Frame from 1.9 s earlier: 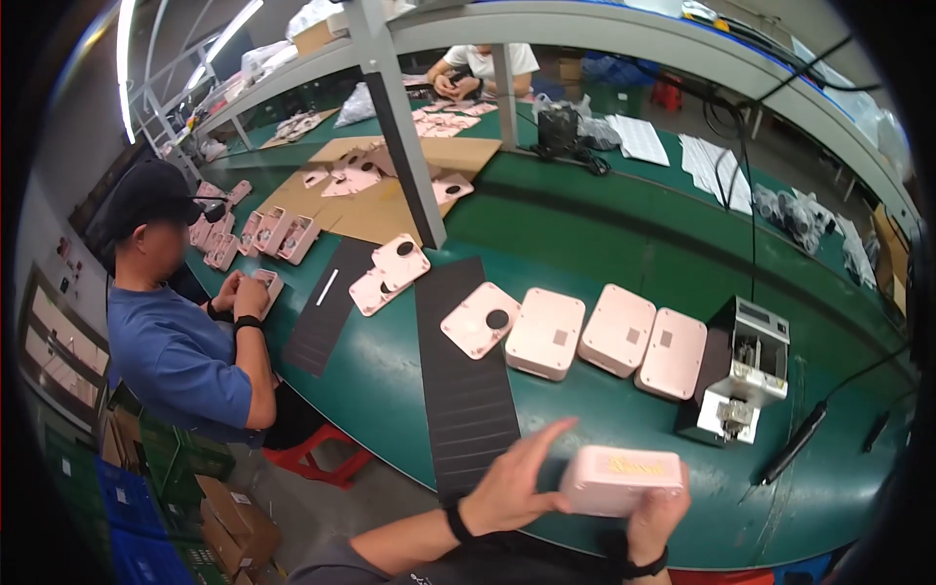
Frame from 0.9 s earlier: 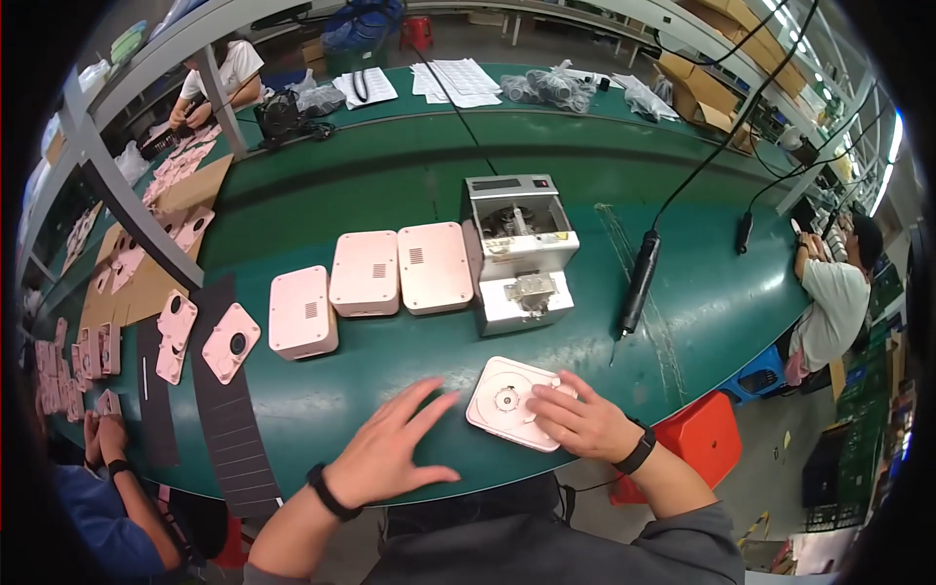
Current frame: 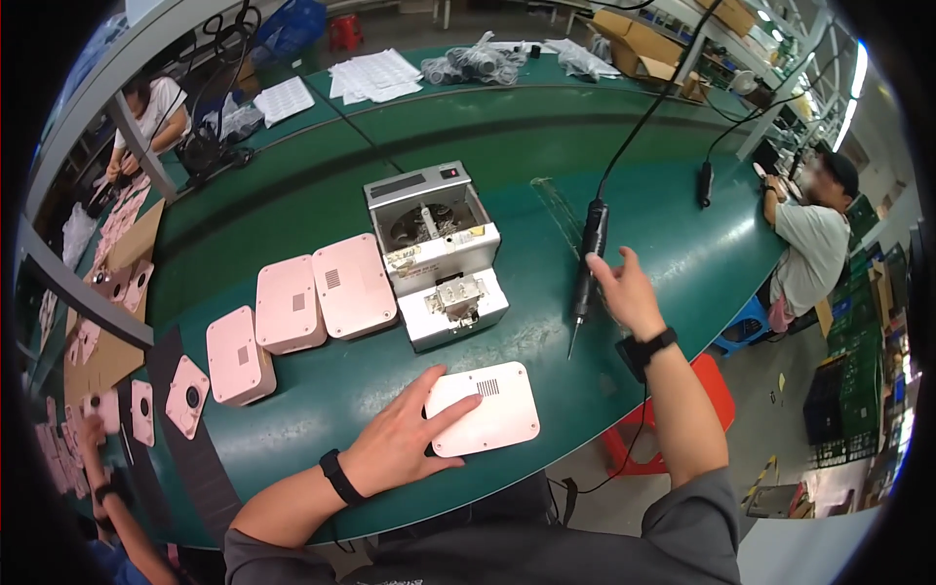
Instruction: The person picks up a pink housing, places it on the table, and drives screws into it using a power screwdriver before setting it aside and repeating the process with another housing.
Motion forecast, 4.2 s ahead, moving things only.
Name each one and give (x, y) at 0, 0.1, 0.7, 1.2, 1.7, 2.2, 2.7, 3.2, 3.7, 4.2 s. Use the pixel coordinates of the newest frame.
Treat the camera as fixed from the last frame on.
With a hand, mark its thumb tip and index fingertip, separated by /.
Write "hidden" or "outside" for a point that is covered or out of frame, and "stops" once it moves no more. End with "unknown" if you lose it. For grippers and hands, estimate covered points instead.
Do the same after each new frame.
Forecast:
pink plastic housing: (481, 409) (480, 408) (460, 391) stops
black power screwdriver: (591, 259) (588, 258) (629, 275) (505, 228) (521, 266) (500, 261) (486, 242) (447, 280) (434, 274) (471, 239)
left hand: (464, 467)/(480, 400) (457, 460)/(475, 392) (437, 439)/(453, 376) (440, 444)/(456, 383) (437, 441)/(455, 380) (441, 447)/(457, 380) (445, 442)/(461, 378) (445, 441)/(459, 377) unknown
right hand: (591, 260)/(620, 248) (577, 250)/(612, 242) (628, 229)/(627, 230) (491, 187)/(497, 187) (520, 225)/(524, 220) (488, 238)/(502, 234) (493, 189)/(495, 190) (445, 250)/(452, 247) (424, 252)/(437, 252) (486, 188)/(486, 188)

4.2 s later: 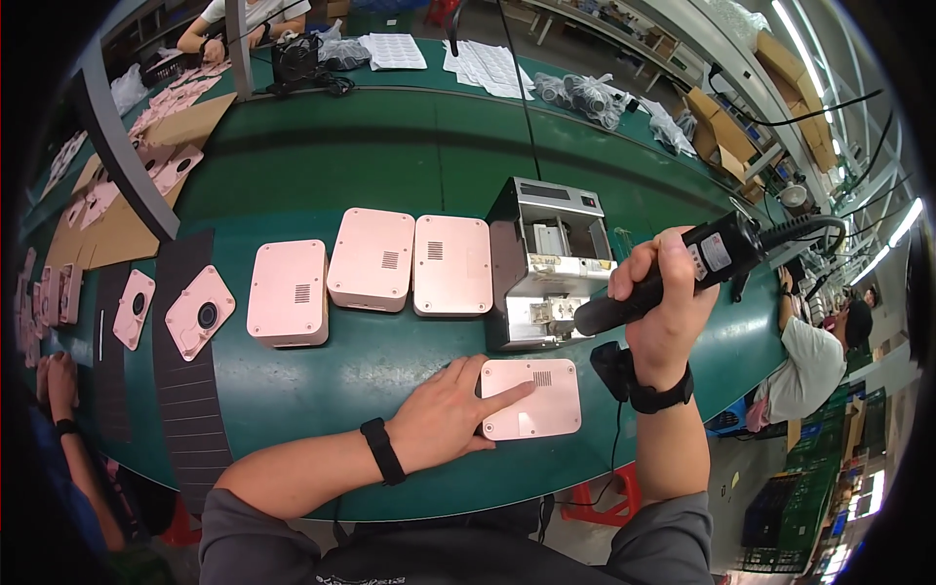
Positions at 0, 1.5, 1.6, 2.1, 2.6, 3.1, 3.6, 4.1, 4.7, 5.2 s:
pink plastic housing: (529, 398) (525, 385) (525, 385) (524, 386) (524, 384) (524, 387) (524, 385) (524, 383) (525, 384) (519, 380)
black power screwdriver: (667, 276) (674, 280) (671, 274) (698, 359) (681, 361) (669, 284) (655, 392) (633, 408) (660, 346) (569, 415)
left hand: (493, 439)/(534, 385) (486, 430)/(529, 371) stops
right hand: (672, 239)/(661, 236) (670, 234)/(661, 234) (668, 237)/(657, 237) (702, 334)/(689, 321) (670, 344)/(663, 331) (668, 247)/(661, 240) (646, 393)/(637, 359) (599, 412)/(608, 374) (675, 308)/(657, 297) (508, 430)/(533, 378)

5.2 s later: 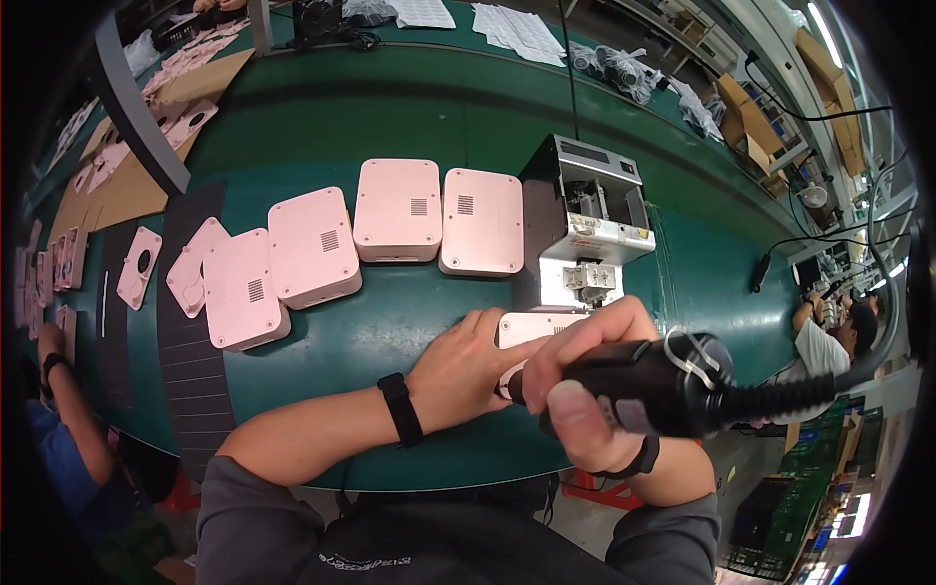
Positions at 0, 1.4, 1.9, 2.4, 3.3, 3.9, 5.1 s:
pink plastic housing: (543, 348) (481, 379) (484, 389) (487, 387) (452, 444) (468, 444) (481, 459)
black power screwdriver: (614, 386) (738, 406) (700, 407) (685, 387) (743, 382) (690, 396) (647, 336)
left hand: (507, 394)/(554, 333) (429, 436)/(479, 372) (431, 440)/(484, 376) (435, 439)/(484, 378) (397, 491)/(423, 405) (408, 439)/(459, 461) (442, 493)/(449, 441)
right hand: (549, 400)/(575, 343) (769, 399)/(746, 372) (726, 415)/(700, 375) (700, 390)/(677, 357) (786, 347)/(760, 342) (714, 361)/(692, 362) (652, 328)/(652, 320)

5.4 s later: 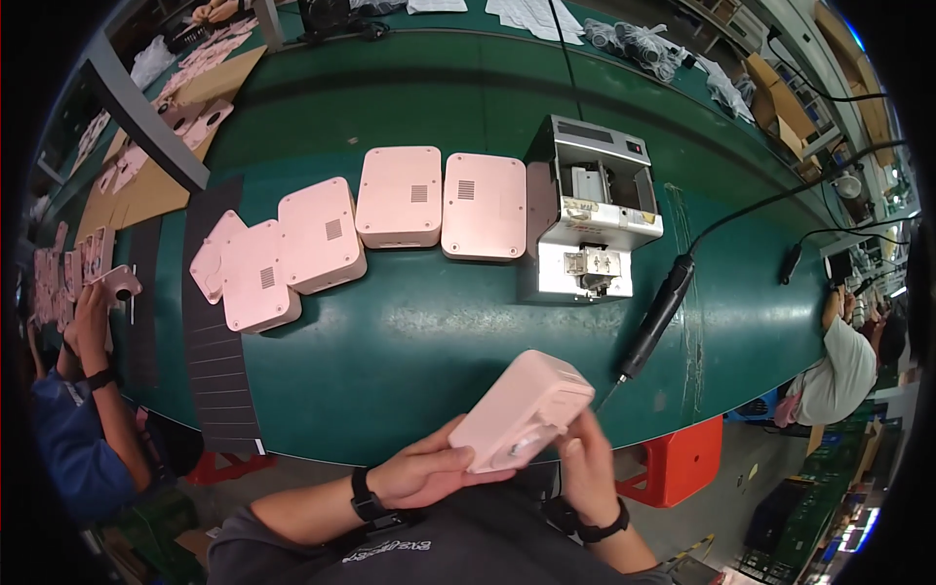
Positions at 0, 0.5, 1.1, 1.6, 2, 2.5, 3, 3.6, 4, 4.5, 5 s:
pink plastic housing: (521, 411) (529, 416) (525, 402) (485, 436) (482, 458) (487, 462) (505, 463) (510, 462) (461, 359) (465, 382) (466, 370)
black power screwdriver: (657, 317) (657, 317) (657, 317) (657, 317) (657, 317) (657, 317) (657, 317) (657, 317) (657, 317) (686, 338) (652, 425)
left hand: (477, 450)/(506, 423) (477, 487)/(468, 479) (445, 443)/(445, 432) (476, 477)/(484, 406) (477, 491)/(506, 437) (473, 496)/(498, 450) (465, 496)/(487, 457) (459, 490)/(484, 456) (457, 413)/(496, 396) (494, 433)/(505, 345) (498, 418)/(516, 347)
right hand: (568, 432)/(569, 396) (550, 423)/(556, 403) (558, 413)/(563, 390) (522, 464)/(534, 401) (499, 512)/(519, 426) (482, 516)/(513, 448) (478, 518)/(508, 440) (478, 517)/(508, 441) (676, 320)/(700, 318) (707, 309)/(693, 301) (701, 443)/(691, 373)

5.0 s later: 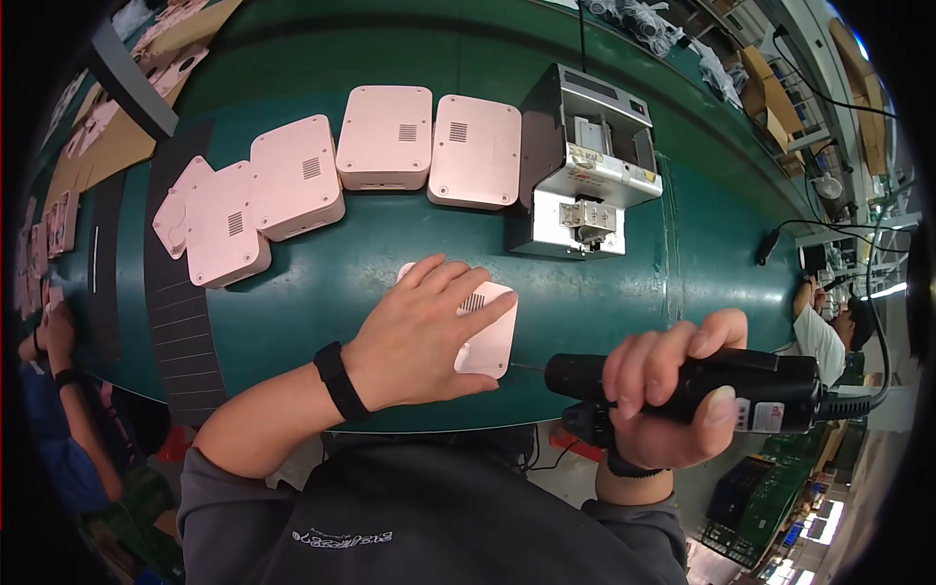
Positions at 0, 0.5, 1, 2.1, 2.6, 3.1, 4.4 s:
pink plastic housing: (461, 323) (454, 317) (454, 321) outside (433, 38) (703, 69) (703, 69)
black power screwdriver: (682, 385) (640, 383) (635, 384) (678, 376) (673, 389) (670, 384) (752, 223)
pink plastic housing: (475, 151) (475, 151) (475, 151) (475, 151) (475, 151) (475, 151) (527, 328)
left hand: (487, 377)/(509, 301) (487, 378)/(511, 301) (491, 380)/(509, 301) (373, 19)/(430, 42) (377, 41)/(379, 54) (472, 161)/(486, 82) (482, 370)/(527, 289)
right hand: (730, 404)/(708, 334) (650, 398)/(644, 335) (643, 403)/(641, 337) (690, 359)/(693, 349) (683, 374)/(688, 364) (680, 369)/(685, 356) (754, 184)/(744, 177)

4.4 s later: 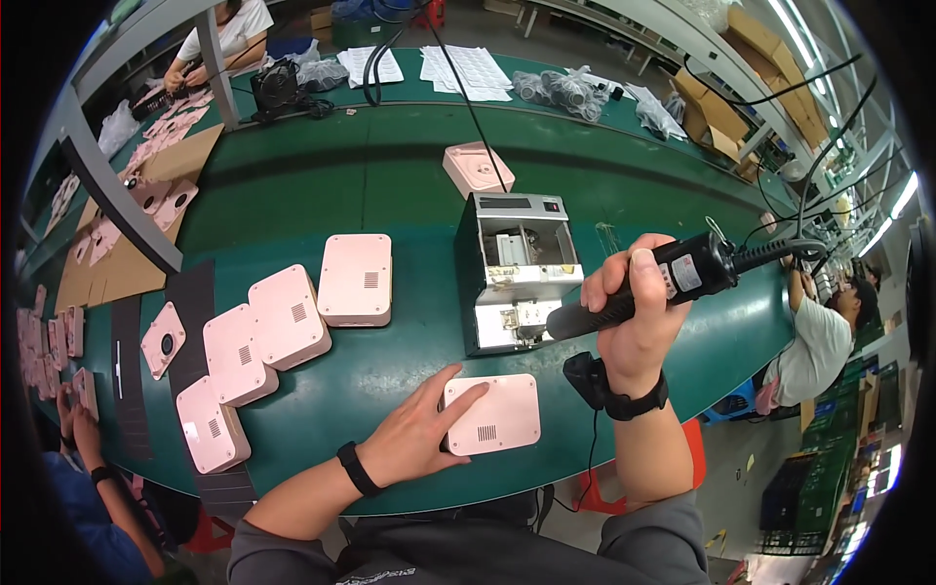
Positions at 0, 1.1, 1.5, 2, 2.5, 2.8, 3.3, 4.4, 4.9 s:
black power screwdriver: (641, 290) (621, 349) (649, 313) (628, 321) (613, 325) (638, 319) (596, 342) (641, 303) (636, 387)
pink plastic housing: (491, 414) (488, 409) (510, 394) (514, 392) (515, 392) (514, 393) (512, 392) (478, 389) (478, 388)
left hand: (464, 453)/(485, 384) (461, 451)/(482, 382) (481, 437)/(509, 375) (488, 435)/(515, 374) (486, 436)/(514, 373) (485, 436)/(516, 374) (481, 434)/(512, 373) (453, 431)/(477, 370) (450, 428)/(477, 368)
right hand: (638, 254)/(634, 247) (608, 333)/(611, 320) (651, 287)/(644, 272) (628, 295)/(622, 283) (602, 308)/(606, 293) (643, 291)/(632, 278) (602, 323)/(590, 299) (649, 269)/(638, 256) (647, 369)/(638, 347)

